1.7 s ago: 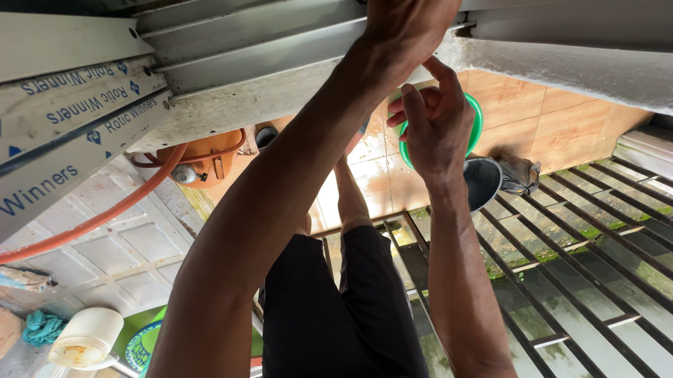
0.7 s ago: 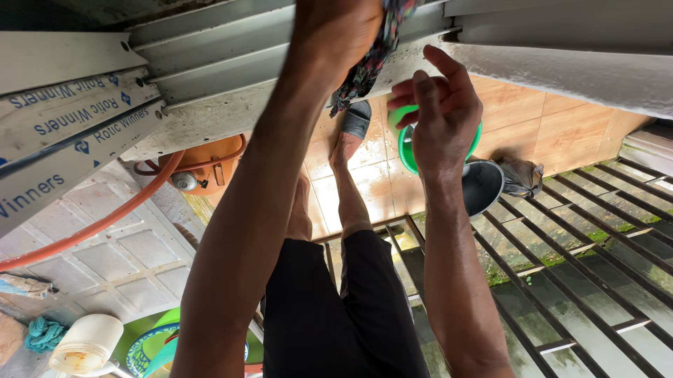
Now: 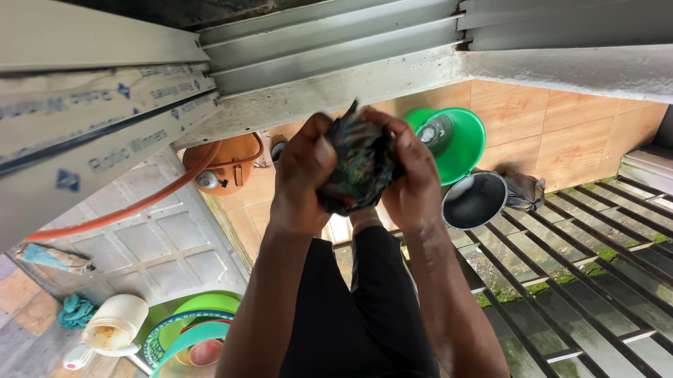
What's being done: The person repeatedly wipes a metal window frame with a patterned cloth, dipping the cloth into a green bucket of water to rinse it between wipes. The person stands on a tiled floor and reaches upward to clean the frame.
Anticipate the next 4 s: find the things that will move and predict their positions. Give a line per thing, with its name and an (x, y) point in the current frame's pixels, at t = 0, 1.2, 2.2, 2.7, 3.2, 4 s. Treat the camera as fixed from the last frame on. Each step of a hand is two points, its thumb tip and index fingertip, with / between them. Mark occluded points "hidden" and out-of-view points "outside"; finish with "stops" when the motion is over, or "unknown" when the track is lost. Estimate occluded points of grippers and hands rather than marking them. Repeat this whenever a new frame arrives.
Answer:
dark patterned cloth: (357, 160) (426, 351) (461, 181) (449, 151) (441, 129) (432, 128)
left hand: (333, 149)/(336, 146) (421, 330)/(418, 311) (467, 152)/(457, 153) unknown
right hand: (406, 135)/(372, 115) (443, 339)/(447, 310) (471, 171)/(468, 168) unknown

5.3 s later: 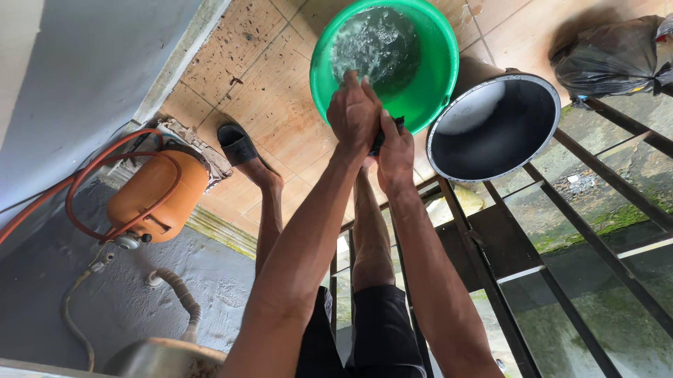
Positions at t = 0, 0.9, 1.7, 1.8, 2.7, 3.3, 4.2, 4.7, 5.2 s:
dark patterned cloth: (383, 132) (384, 114) hidden hidden (366, 175) outside outside outside outside
left hand: (366, 78)/(356, 69) (372, 137)/(368, 119) (364, 167)/(362, 154) (364, 168)/(363, 156) (359, 210)/(339, 185) outside outside outside outside
right hand: (387, 112)/(373, 111) (381, 102)/(382, 91) (416, 79)/(393, 111) (413, 78)/(397, 113) (384, 174)/(377, 146) outside unknown

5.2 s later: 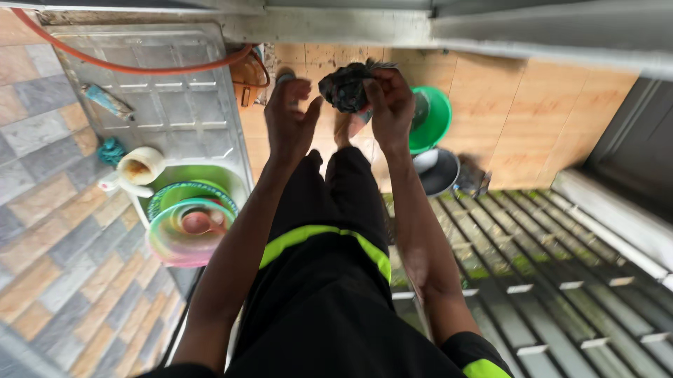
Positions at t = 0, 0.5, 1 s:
dark patterned cloth: (346, 88) outside outside
left hand: (320, 101)/(307, 88) (327, 49)/(323, 45) (326, 17)/(324, 15)
right hand: (368, 82)/(368, 76) outside outside

